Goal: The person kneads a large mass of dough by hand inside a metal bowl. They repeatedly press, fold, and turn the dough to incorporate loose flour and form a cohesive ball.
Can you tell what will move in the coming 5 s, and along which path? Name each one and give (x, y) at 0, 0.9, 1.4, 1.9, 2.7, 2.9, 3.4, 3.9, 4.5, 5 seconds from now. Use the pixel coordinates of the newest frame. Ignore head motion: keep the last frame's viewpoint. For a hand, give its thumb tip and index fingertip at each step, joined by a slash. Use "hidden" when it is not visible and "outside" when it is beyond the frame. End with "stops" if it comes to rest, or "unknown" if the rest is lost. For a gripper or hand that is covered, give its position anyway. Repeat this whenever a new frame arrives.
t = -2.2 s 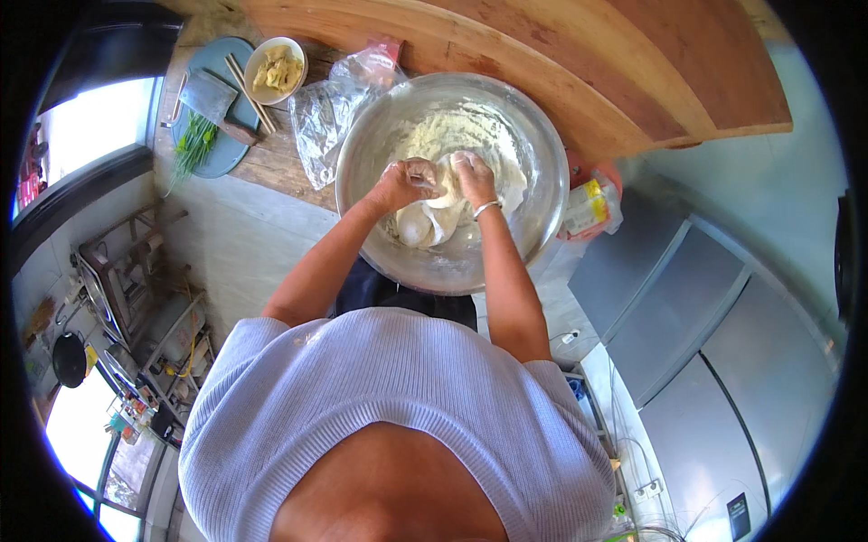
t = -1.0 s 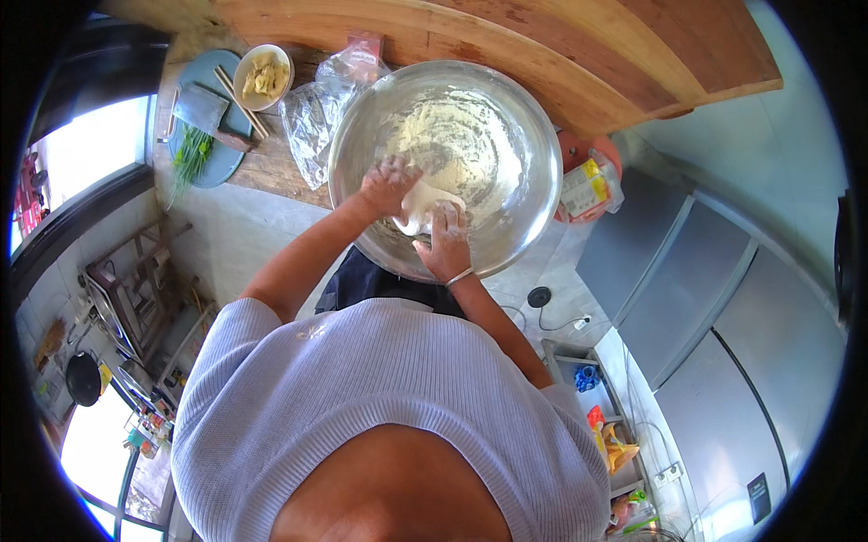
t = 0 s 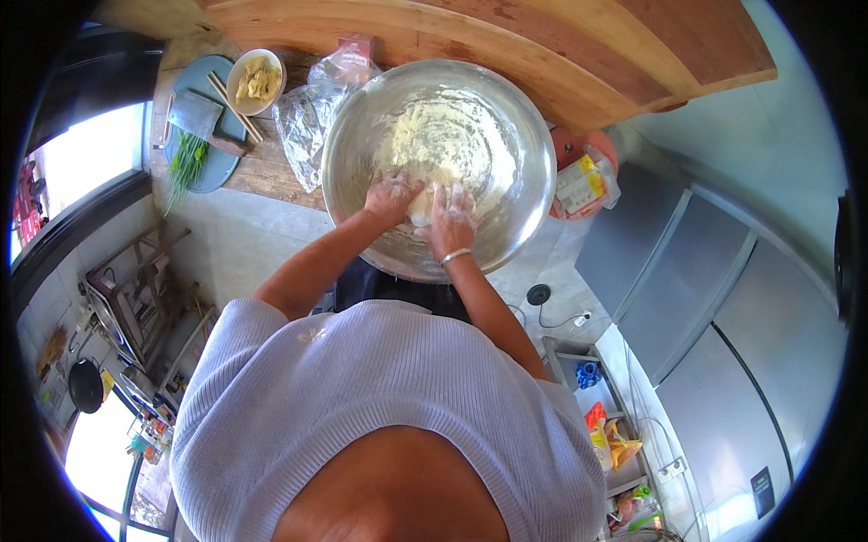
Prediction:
white dough mass: (423, 203) (425, 210) (444, 170) (455, 153) (451, 128) (441, 148) (440, 151) (439, 134) (448, 126) (454, 127)
left hand: (409, 217)/(425, 178) (408, 226)/(426, 185) (425, 182)/(435, 124) (424, 162)/(434, 125) (428, 157)/(406, 131) (418, 169)/(393, 131) (414, 181)/(398, 148) (419, 137)/(411, 147) (429, 108)/(432, 110) (432, 108)/(435, 109)
right hand: (430, 220)/(439, 184) (426, 239)/(429, 216) (468, 174)/(488, 165) (453, 153)/(446, 152) (435, 150)/(438, 140) (461, 158)/(465, 141) (422, 217)/(436, 200) (442, 174)/(438, 160) (392, 184)/(396, 162) (424, 181)/(425, 163)

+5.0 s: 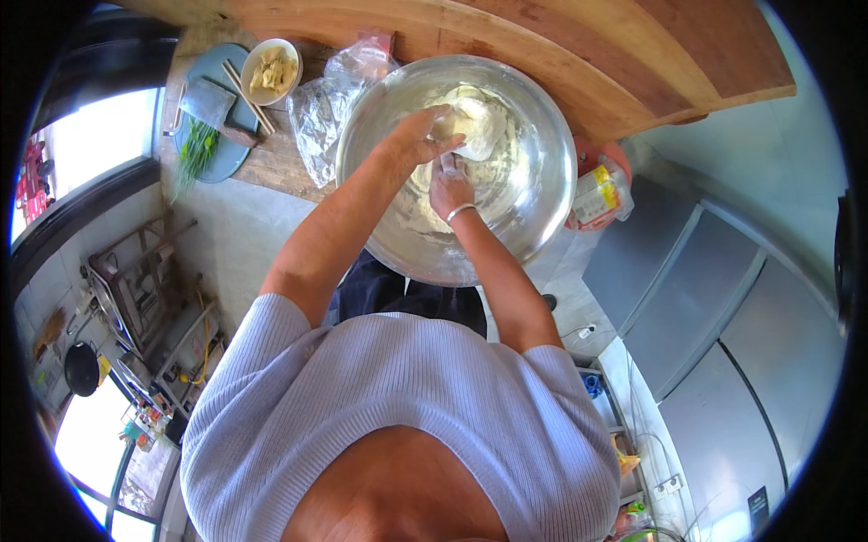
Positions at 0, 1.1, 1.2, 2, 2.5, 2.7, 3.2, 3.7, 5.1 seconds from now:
white dough mass: (469, 129) (469, 132) (469, 131) (467, 138) (461, 146) (460, 152) (461, 152) (460, 149) (441, 173)
left hand: (447, 109)/(450, 110) (442, 124)/(446, 127) (443, 125)/(447, 128) (442, 129)/(445, 135) (439, 163)/(415, 156) (438, 180)/(417, 167) (423, 185)/(413, 182) (419, 189)/(403, 180) (424, 185)/(441, 134)
right hand: (436, 184)/(438, 165) (430, 213)/(440, 200) (425, 218)/(432, 208) (398, 232)/(400, 239) (475, 147)/(465, 150) (462, 135)/(466, 143) (450, 162)/(455, 154) (441, 162)/(447, 153) (439, 216)/(451, 190)

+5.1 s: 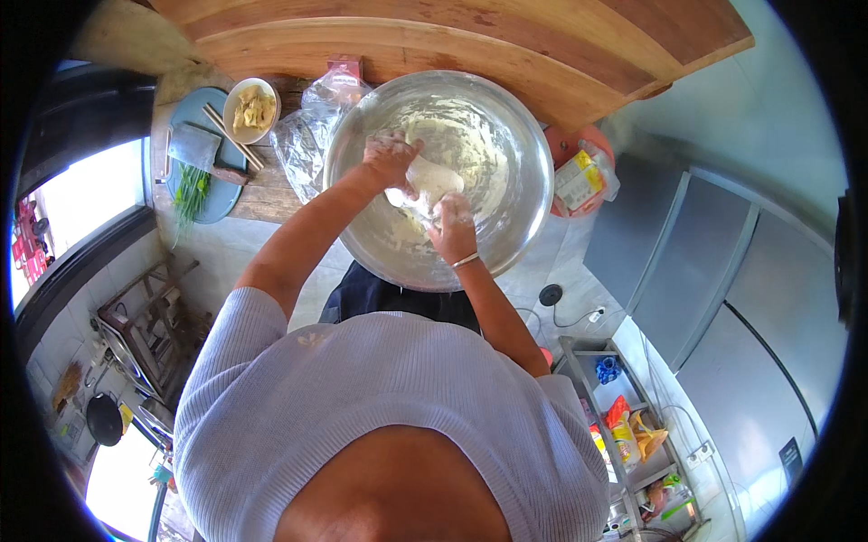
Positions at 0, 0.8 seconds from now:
white dough mass: (426, 184) (432, 164)
left hand: (411, 198)/(420, 147) (423, 150)/(425, 124)
right hand: (430, 226)/(437, 199) (441, 162)/(447, 134)

